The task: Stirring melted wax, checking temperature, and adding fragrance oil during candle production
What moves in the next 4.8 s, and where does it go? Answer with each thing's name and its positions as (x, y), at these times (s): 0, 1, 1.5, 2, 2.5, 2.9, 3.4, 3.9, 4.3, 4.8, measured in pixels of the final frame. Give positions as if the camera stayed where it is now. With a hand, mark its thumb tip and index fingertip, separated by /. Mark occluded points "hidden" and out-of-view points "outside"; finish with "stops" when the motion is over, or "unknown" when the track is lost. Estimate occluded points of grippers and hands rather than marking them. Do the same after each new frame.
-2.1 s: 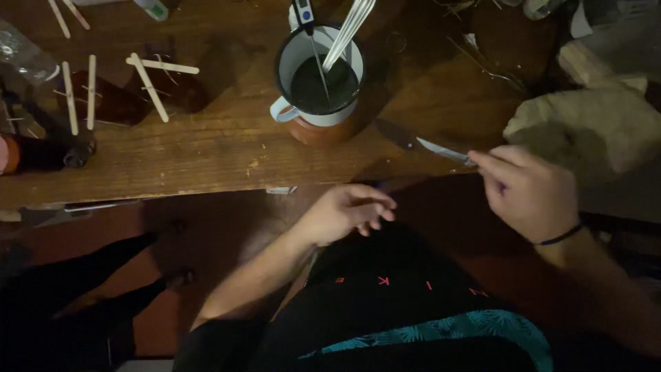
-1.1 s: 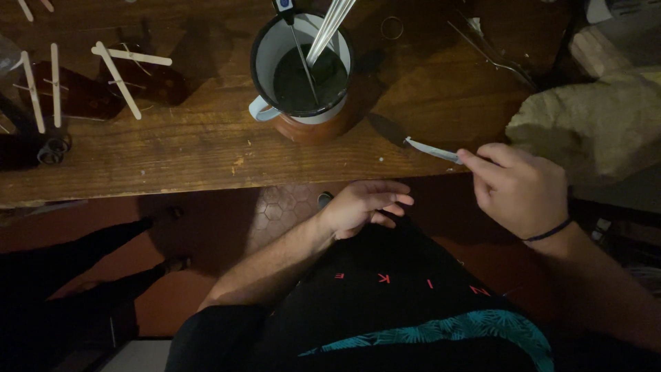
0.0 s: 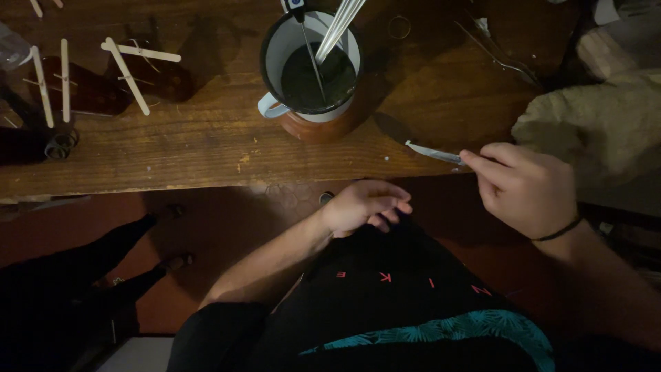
small knife with dark handle: (454, 159) (362, 68) (363, 63) (430, 83) (444, 178) (434, 179) (433, 175) (429, 179) (433, 175) (425, 179)
left hand: (397, 203)/(408, 199) (265, 96)/(304, 74) (258, 74)/(276, 75) (275, 52)/(255, 61) (360, 225)/(368, 222) (368, 218)/(376, 216) (361, 222)/(370, 218) (349, 219)/(357, 216) (331, 215)/(339, 213) (291, 219)/(299, 221)
right hand: (485, 160)/(463, 153) (409, 51)/(373, 52) (416, 50)/(379, 52) (492, 87)/(456, 72) (461, 183)/(454, 174) (451, 181)/(442, 177) (450, 176)/(441, 173) (448, 180)/(437, 177) (449, 176)/(441, 173) (443, 180)/(436, 176)

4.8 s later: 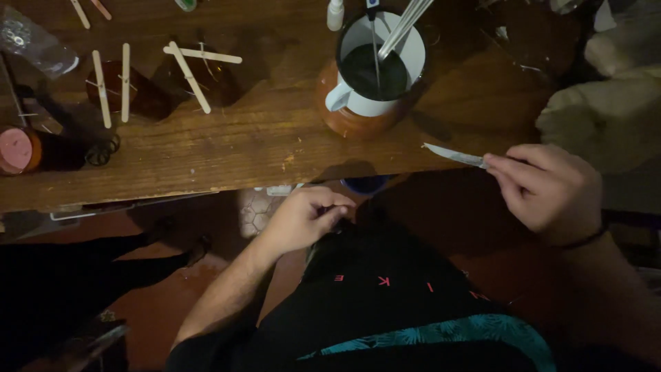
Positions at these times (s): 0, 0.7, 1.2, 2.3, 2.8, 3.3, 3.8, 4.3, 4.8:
small knife with dark handle: (477, 161) (469, 140) (430, 153) (488, 100) (485, 87) (486, 94) (481, 99) (477, 102) (476, 105)
left hand: (347, 208)/(354, 210) (303, 222)/(312, 219) (312, 209)/(320, 207) (390, 175)/(376, 161) (380, 159)/(378, 165) (386, 131)/(386, 130) (380, 165)/(374, 169) (373, 157)/(367, 163) (370, 88)/(352, 106)
right hand: (495, 161)/(489, 157) (487, 137)/(478, 131) (443, 155)/(436, 147) (494, 98)/(496, 88) (507, 92)/(490, 78) (502, 100)/(492, 84) (497, 103)/(487, 90) (491, 104)/(482, 92) (490, 107)/(482, 95)

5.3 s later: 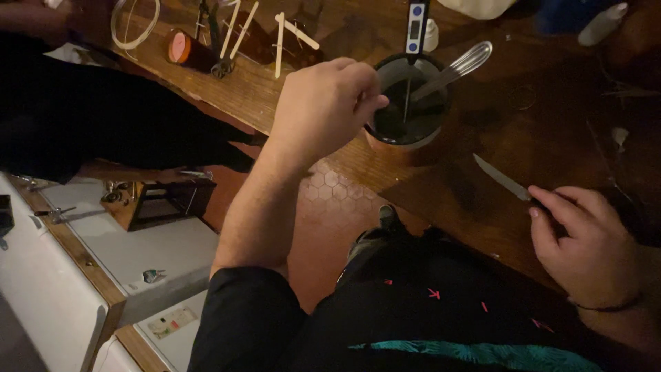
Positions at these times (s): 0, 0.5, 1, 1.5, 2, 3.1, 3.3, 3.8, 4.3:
small knife with dark handle: (523, 193) (524, 194) (523, 192) (524, 193) (522, 196) (523, 195) (521, 196) (522, 196) (501, 174)
left hand: (382, 100)/(367, 96) (376, 87)/(386, 96) (383, 93)/(378, 91) (387, 167)/(383, 163) (386, 194)/(384, 190) (376, 197)/(378, 197) (363, 170)/(372, 171) (378, 109)/(378, 102) (388, 89)/(389, 92)
right hand: (539, 203)/(535, 186) (540, 204)/(536, 187) (541, 204)/(536, 187) (541, 203)/(536, 185) (536, 206)/(532, 189) (536, 206)/(533, 188) (537, 206)/(533, 187) (538, 208)/(533, 190) (534, 206)/(522, 174)

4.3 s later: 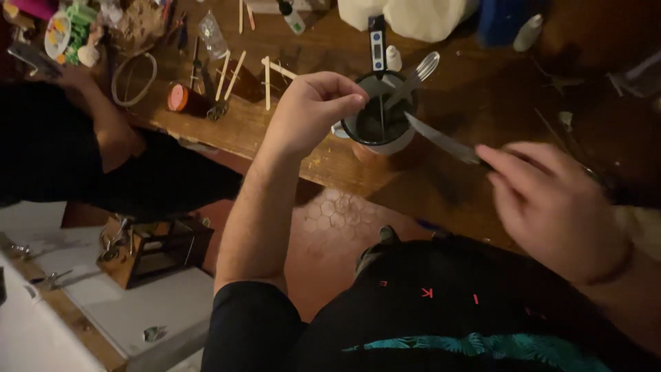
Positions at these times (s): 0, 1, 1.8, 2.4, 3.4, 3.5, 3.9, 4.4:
small knife with dark handle: (470, 156) (413, 121) (449, 114) (536, 97) (524, 167) (524, 167) (524, 167) hidden
digital probe thermometer: (379, 68) (379, 68) (379, 68) (379, 68) (379, 68) (379, 68) (367, 62) (334, 79)
left hand: (363, 98)/(364, 100) (357, 91)/(359, 104) (296, 173)/(295, 192) (289, 209)/(290, 223) (274, 97)/(279, 86) (298, 47)/(303, 27) (354, 38)/(371, 10) (308, 62)/(323, 40)
right hand: (499, 174)/(483, 147) (448, 154)/(431, 131) (480, 116)/(461, 123) (561, 118)/(546, 97) (465, 76)/(485, 58) (449, 65)/(470, 44) (423, 71)/(425, 55) (418, 77)/(412, 88)

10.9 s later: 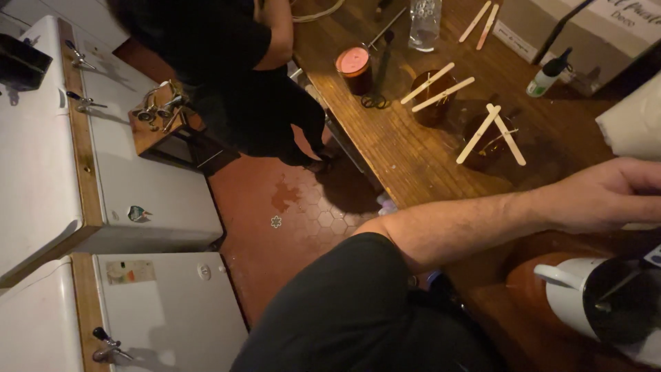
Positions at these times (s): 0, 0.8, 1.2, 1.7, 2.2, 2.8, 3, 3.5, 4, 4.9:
digital probe thermometer: (653, 258) (660, 250) outside outside outside outside outside outside outside outside

